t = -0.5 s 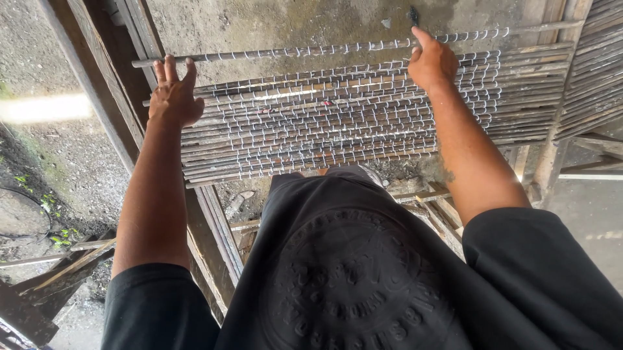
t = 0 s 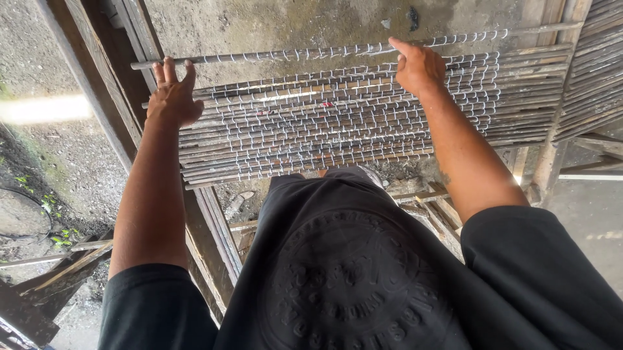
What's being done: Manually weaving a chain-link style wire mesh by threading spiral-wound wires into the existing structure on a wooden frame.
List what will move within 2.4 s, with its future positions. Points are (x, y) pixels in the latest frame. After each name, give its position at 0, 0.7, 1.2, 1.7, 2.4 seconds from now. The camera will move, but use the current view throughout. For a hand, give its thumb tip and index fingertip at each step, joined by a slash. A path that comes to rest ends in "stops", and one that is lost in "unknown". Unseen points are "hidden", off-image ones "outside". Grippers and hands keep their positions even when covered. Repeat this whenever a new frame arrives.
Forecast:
right hand: (403, 61)/(394, 38) (422, 57)/(418, 33) (449, 50)/(453, 28) (463, 62)/(471, 29) (470, 50)/(468, 25)

